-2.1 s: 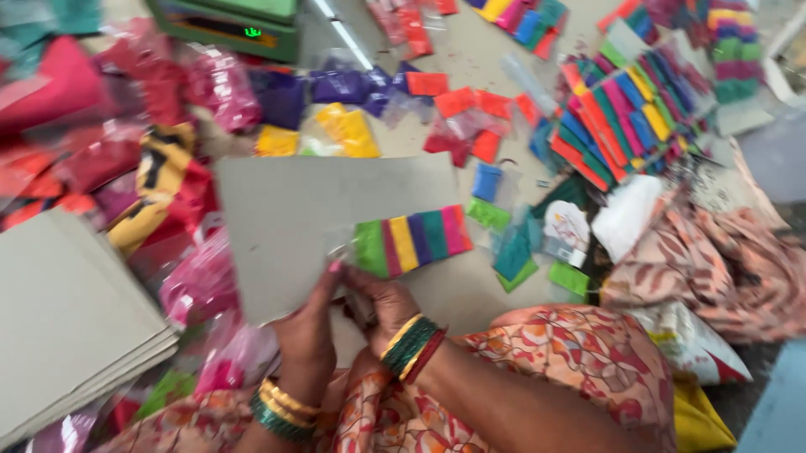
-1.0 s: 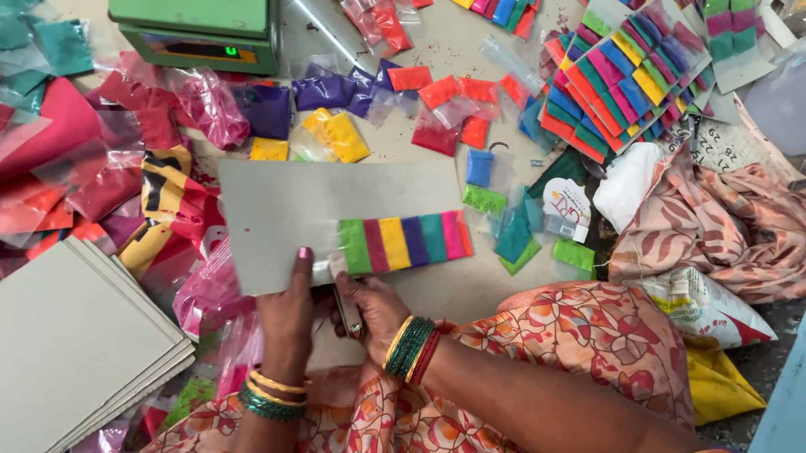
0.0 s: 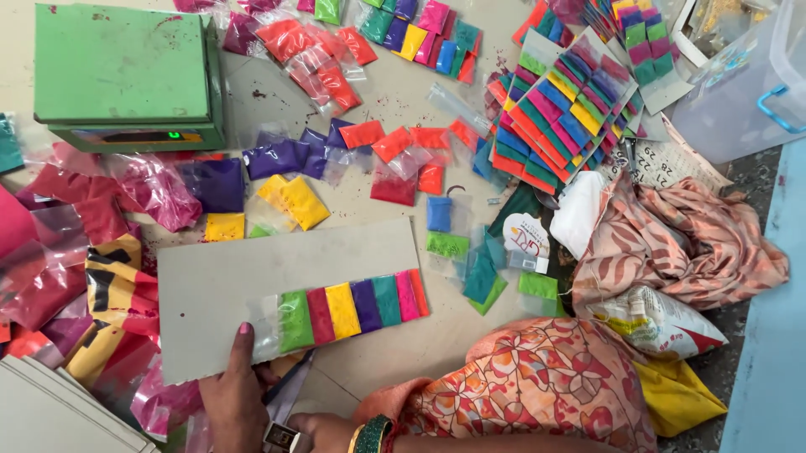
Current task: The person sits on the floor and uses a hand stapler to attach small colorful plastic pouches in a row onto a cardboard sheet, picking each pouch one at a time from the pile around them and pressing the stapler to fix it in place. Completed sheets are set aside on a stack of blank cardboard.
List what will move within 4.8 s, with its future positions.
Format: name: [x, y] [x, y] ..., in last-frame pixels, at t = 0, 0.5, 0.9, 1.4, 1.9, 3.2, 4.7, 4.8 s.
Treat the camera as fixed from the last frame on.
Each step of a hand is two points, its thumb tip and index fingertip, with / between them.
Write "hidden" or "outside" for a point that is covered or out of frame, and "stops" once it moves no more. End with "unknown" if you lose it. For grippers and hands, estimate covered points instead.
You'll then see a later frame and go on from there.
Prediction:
grey cardboard sheet with a row of colorful pouches: [292, 294] [295, 286] [294, 289] [293, 288] [295, 287] [283, 267] [274, 274] [271, 276]
small metal hand stapler: [286, 438] [287, 429] [288, 433] [287, 428] [300, 384] [297, 282] [269, 309] [270, 311]
left hand: [244, 330]/[235, 322] [247, 322]/[242, 319] [250, 323]/[245, 317] [246, 321]/[241, 316] [247, 321]/[243, 315] [223, 308]/[239, 314] [213, 317]/[237, 335] [209, 316]/[228, 326]
right hand: outside/[283, 434] outside/[282, 438] outside/[283, 438] outside/[285, 431] [304, 411]/[301, 392] [296, 313]/[272, 277] [275, 334]/[238, 286] [274, 336]/[236, 289]

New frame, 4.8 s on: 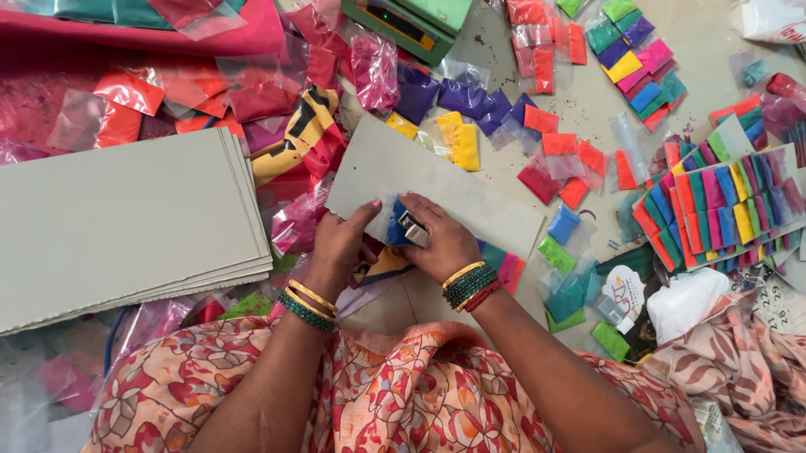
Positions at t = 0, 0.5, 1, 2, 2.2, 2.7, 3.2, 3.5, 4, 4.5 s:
grey cardboard sheet with a row of colorful pouches: [435, 200] [440, 196] [443, 204] [455, 200] [460, 203] [465, 200] [462, 200] [462, 198] [451, 198] [431, 195]
small metal hand stapler: [413, 228] [412, 231] [437, 268] [416, 244] [418, 247] [418, 258] [414, 261] [410, 261] [389, 274] [381, 374]
blue powder pouch: [398, 223] [395, 223] [408, 216] [432, 216] [438, 220] [449, 221] [446, 224] [444, 221] [422, 215] [401, 209]
left hand: [375, 202]/[376, 220] [383, 212]/[382, 221] [385, 213]/[383, 228] [407, 220]/[407, 227] [410, 227]/[407, 231] [432, 222]/[416, 209] [430, 221]/[412, 199] [425, 215]/[410, 198] [390, 192]/[386, 177] [363, 183]/[360, 180]
right hand: [403, 249]/[401, 194] [403, 248]/[400, 197] [431, 243]/[430, 232] [423, 237]/[413, 237] [427, 240]/[420, 240] [427, 238]/[415, 234] [423, 238]/[417, 232] [421, 234]/[410, 231] [373, 283]/[371, 273] [380, 395]/[375, 364]

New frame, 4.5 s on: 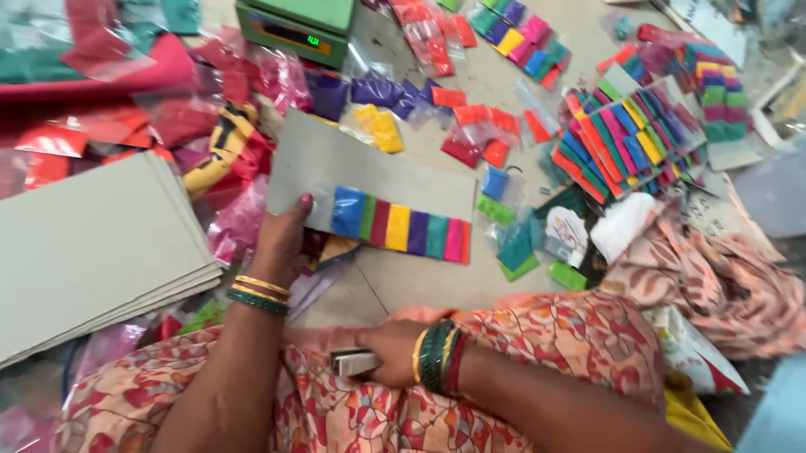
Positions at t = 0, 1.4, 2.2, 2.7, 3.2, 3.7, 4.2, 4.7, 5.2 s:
small metal hand stapler: [355, 362] [343, 286] [378, 255] [342, 311] [351, 343] stops
left hand: [305, 194]/[305, 193] [313, 198]/[313, 198] [315, 204]/[315, 203] stops
right hand: [357, 381]/[349, 355] [358, 303]/[363, 274] [391, 277]/[400, 242] [371, 315]/[362, 294] [374, 344]/[370, 330] stops

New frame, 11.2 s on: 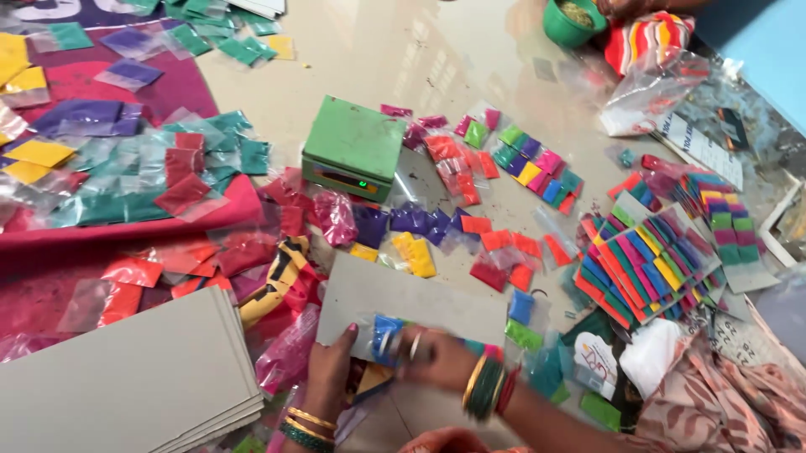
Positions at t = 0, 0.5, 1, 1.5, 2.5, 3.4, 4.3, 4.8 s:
grey cardboard sheet with a row of colorful pouches: [412, 317] [408, 321] [398, 304] [400, 307] [420, 299] [421, 299] [425, 287] [425, 287]
small metal hand stapler: [408, 349] [420, 184] [416, 167] [416, 180] [410, 334] [384, 364] [406, 334] [414, 323]
blue powder pouch: [385, 338] [384, 337] [377, 322] [380, 326] [396, 310] [400, 311] [404, 301] [404, 301]
magenta powder pouch: [414, 135] [414, 135] [414, 135] [411, 172] hidden [382, 330] [381, 331] [389, 336]
left hand: [352, 326]/[356, 326] [350, 325]/[355, 330] [347, 313]/[350, 320] [349, 317]/[352, 328] [369, 309]/[368, 312] [362, 311]/[366, 313] [373, 337]/[371, 336] [372, 329]/[368, 331]
right hand: [404, 374]/[397, 356] [423, 184]/[423, 167] [408, 178]/[415, 156] [410, 183]/[421, 170] [425, 336]/[413, 312] [387, 369]/[385, 338] [384, 346]/[395, 333] [399, 337]/[402, 333]

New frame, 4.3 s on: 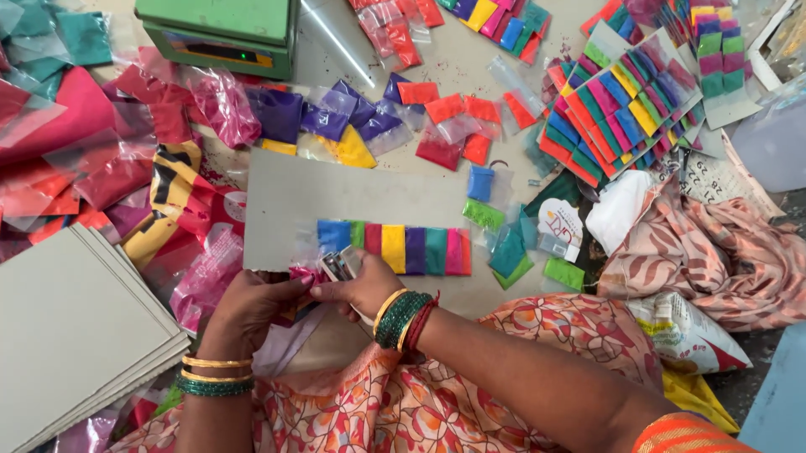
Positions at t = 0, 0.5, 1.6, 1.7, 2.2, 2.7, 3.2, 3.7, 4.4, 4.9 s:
small metal hand stapler: [343, 269] [353, 253] [358, 271] [360, 268] [356, 274] [344, 290] [353, 266] [344, 296] [337, 323] [294, 254]
magenta powder pouch: [306, 277] [319, 278] [318, 283] [319, 283] [321, 289] [318, 317] [330, 290] [336, 324] stops
left hand: [304, 279]/[302, 277] [300, 271]/[297, 273] [304, 276]/[300, 272] [304, 276]/[301, 275] [299, 270]/[300, 267] [285, 248]/[300, 264] [284, 246]/[297, 266] [284, 248]/[301, 270] [279, 250]/[297, 271] [300, 251]/[307, 265]
right hand: [315, 290]/[331, 269] [337, 272]/[341, 266] [325, 282]/[334, 267] [327, 277]/[334, 263] [332, 290]/[337, 280] [331, 310]/[329, 294] [349, 279]/[349, 272] [362, 304]/[350, 286] [357, 328]/[343, 309] [272, 278]/[264, 260]

